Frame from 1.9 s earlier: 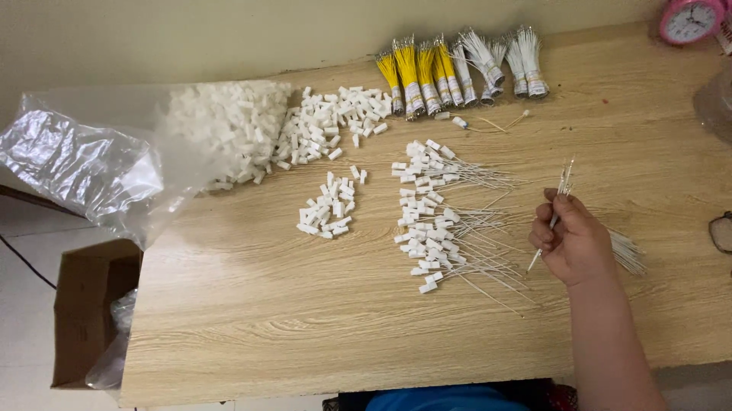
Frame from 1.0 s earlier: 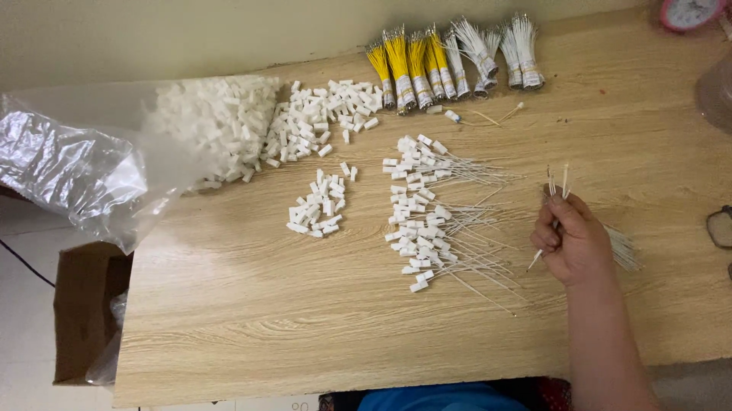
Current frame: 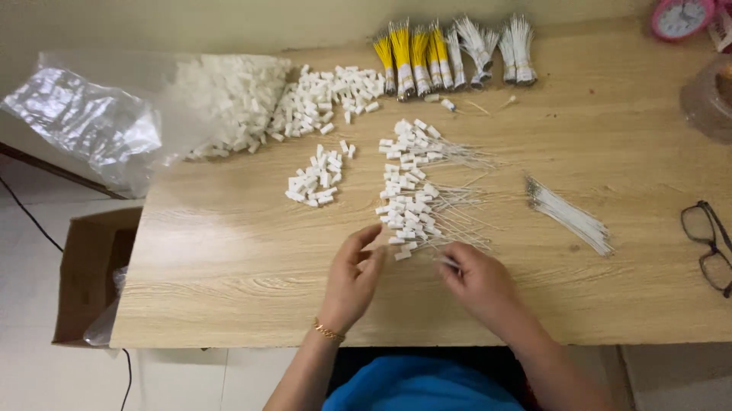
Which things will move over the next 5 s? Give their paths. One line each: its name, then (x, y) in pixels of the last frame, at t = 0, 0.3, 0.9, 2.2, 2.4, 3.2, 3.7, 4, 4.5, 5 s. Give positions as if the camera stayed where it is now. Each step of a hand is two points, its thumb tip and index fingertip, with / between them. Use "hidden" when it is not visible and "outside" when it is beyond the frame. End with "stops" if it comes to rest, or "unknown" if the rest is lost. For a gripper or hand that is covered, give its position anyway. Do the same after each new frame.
small bunch of white wires: (451, 264) hidden hidden hidden hidden (455, 259) (440, 259) (437, 262) (434, 264) (422, 252)
pile of wired white connectors: (423, 190) (422, 190) (412, 147) (423, 169) stops
left hand: (382, 250)/(380, 227) (343, 220)/(344, 204) (355, 159)/(354, 156) (640, 314)/(655, 315) (624, 306)/(641, 295) (409, 253)/(400, 233) (404, 247)/(403, 232) (410, 251)/(405, 234) (407, 252)/(402, 239) (403, 245)/(397, 235)
right hand: (439, 270)/(437, 256) (423, 254)/(417, 230) (410, 201)/(407, 183) unknown

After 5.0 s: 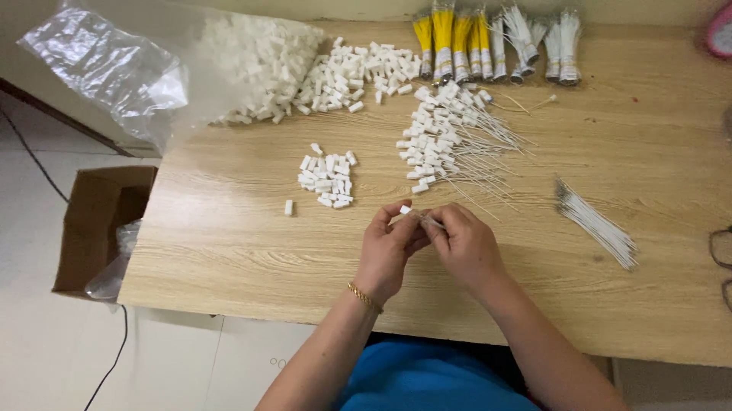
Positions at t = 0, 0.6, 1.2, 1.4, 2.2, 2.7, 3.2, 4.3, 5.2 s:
small bunch of white wires: (433, 223) (489, 179) (456, 218) (457, 221) (464, 223) (465, 221) (456, 216) (456, 154) (464, 207)
white plastic connector: (405, 210) (419, 190) (419, 190) (419, 190) (419, 190) (419, 190) (419, 190) hidden hidden
white plastic connector: hidden hidden (434, 220) (434, 222) (425, 213) (428, 218) (425, 217) (422, 187) hidden
white plastic connector: (317, 148) (317, 148) (317, 148) (317, 148) (317, 148) (317, 148) (317, 148) hidden (441, 203)
left hand: (414, 214)/(409, 204) (354, 159)/(354, 158) (435, 217)/(434, 206) (432, 216)/(433, 210) (417, 217)/(422, 201) (418, 220)/(424, 207) (415, 216)/(420, 206) (322, 142)/(308, 143) (442, 201)/(441, 196)
right hand: (429, 223)/(429, 222) (480, 179)/(482, 180) (439, 220)/(440, 218) (443, 223)/(443, 225) (448, 220)/(445, 226) (450, 220)/(453, 224) (441, 217)/(443, 230) (461, 152)/(454, 151) (452, 208)/(452, 210)

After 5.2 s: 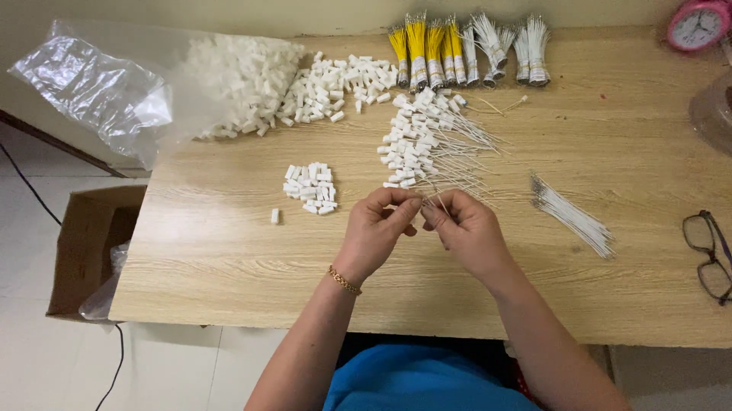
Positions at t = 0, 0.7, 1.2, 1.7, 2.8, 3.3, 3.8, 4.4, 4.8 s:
small bunch of white wires: (439, 205) (446, 209) (438, 216) (436, 213) (443, 189) (447, 215) (451, 216) stops
white plastic connector: (415, 202) (404, 201) (406, 204) (410, 206) (407, 202) (401, 194) stops
white plastic connector: (274, 216) (274, 216) (274, 216) (274, 216) hidden (417, 211) (420, 211) (410, 217) (421, 218)
left hand: (418, 201)/(418, 196) (394, 198)/(398, 188) (396, 198)/(398, 192) (399, 198)/(397, 194) (287, 208)/(282, 204) (416, 216)/(420, 210) (420, 216)/(424, 216) (398, 201)/(417, 210) (407, 199)/(427, 214)
right hand: (428, 206)/(428, 209) (429, 213)/(431, 208) (421, 212)/(427, 212) (425, 212)/(428, 212) (431, 194)/(436, 185) (428, 221)/(432, 214) (433, 213)/(433, 213) (431, 222)/(433, 219) (432, 226)/(438, 219)

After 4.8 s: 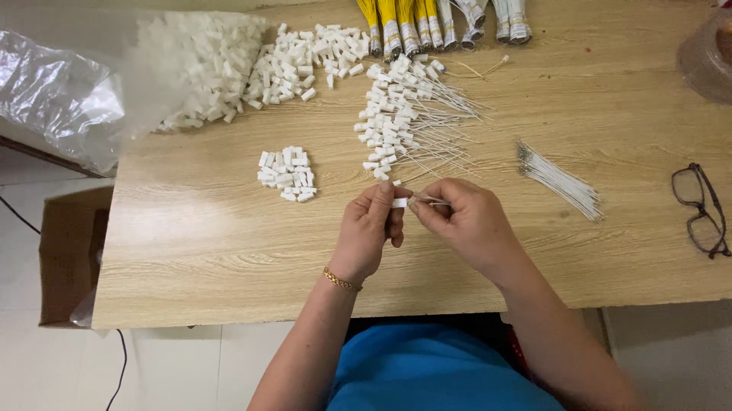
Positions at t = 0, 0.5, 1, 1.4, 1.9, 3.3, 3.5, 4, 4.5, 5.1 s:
small bunch of white wires: (433, 201) (428, 199) (423, 187) (419, 180) (439, 163) (407, 186) (414, 189) (408, 197) (410, 202) hidden
white plastic connector: (399, 203) (402, 193) (397, 183) (392, 178) (388, 182) (388, 182) (388, 182) (388, 182) (388, 182) hidden
white plastic connector: hidden hidden hidden hidden hidden (375, 196) (381, 194) (379, 197) (385, 202) (389, 167)
white plastic connector: hidden hidden hidden hidden hidden hidden (333, 184) (333, 184) (333, 184) (354, 184)
left hand: (386, 182)/(408, 195) (391, 171)/(410, 188) (387, 164)/(406, 180) (376, 166)/(384, 173) (306, 208)/(304, 197) (373, 200)/(371, 187) (369, 197)/(377, 183) (371, 197)/(375, 181) (377, 200)/(380, 191) (350, 193)/(348, 179)
right hand: (414, 209)/(420, 201) (415, 198)/(417, 199) (414, 185)/(416, 189) (410, 179)/(413, 184) (437, 167)/(432, 150) (395, 189)/(390, 184) (404, 191)/(403, 187) (399, 195)/(400, 196) (397, 203)/(400, 202) (409, 167)/(405, 167)

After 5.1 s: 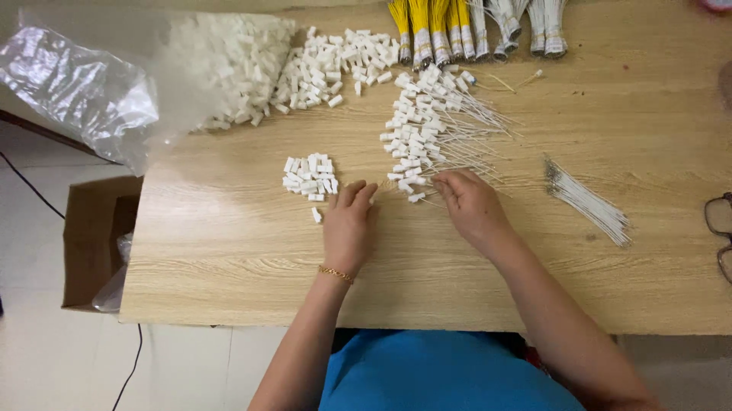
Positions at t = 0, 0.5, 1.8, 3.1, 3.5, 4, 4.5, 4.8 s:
white plastic connector: (386, 199) (402, 199) (424, 214) hidden hidden hidden hidden hidden
bunch of metal-tipped white wires: hidden hidden hidden hidden hidden (596, 169) (639, 171) (667, 166)
left hand: (377, 204)/(375, 189) (396, 204)/(402, 194) (413, 210)/(419, 203) (439, 171)/(434, 152) (440, 210)/(440, 190) (448, 225)/(453, 207) (583, 246)/(602, 198) (595, 247)/(600, 193)
right hand: (439, 182)/(434, 182) (446, 199)/(443, 199) (440, 216)/(442, 219) (570, 199)/(582, 186) (573, 188)/(584, 185) (605, 176)/(601, 177) (634, 174)/(627, 170) (666, 165)/(653, 163)

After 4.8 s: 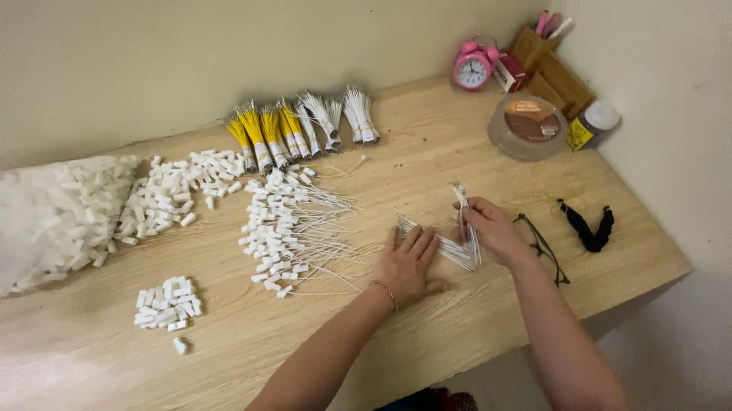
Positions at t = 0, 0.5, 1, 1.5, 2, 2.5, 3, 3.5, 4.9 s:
white plastic connector: (180, 346) (180, 346) (180, 346) (185, 340) (262, 328) (277, 329) (281, 327) (289, 324) (263, 319)
bunch of metal-tipped white wires: (464, 210) (451, 225) (326, 308) (324, 299) (309, 312) (299, 324) (302, 326) (306, 323) (318, 297)
left hand: (447, 288)/(437, 240) (418, 260)/(408, 220) (263, 314)/(254, 295) (193, 346)/(179, 348) (251, 338)/(256, 319) (258, 333)/(272, 317) (265, 332)/(277, 316) (272, 329)/(282, 316) (206, 317)/(204, 317)
right hand: (463, 210)/(456, 210) (452, 231)/(447, 240) (325, 318)/(327, 322) (311, 309)/(315, 310) (294, 321)/(295, 319) (288, 332)/(288, 327) (289, 334)/(290, 328) (299, 331)/(299, 325) (298, 306)/(298, 302)

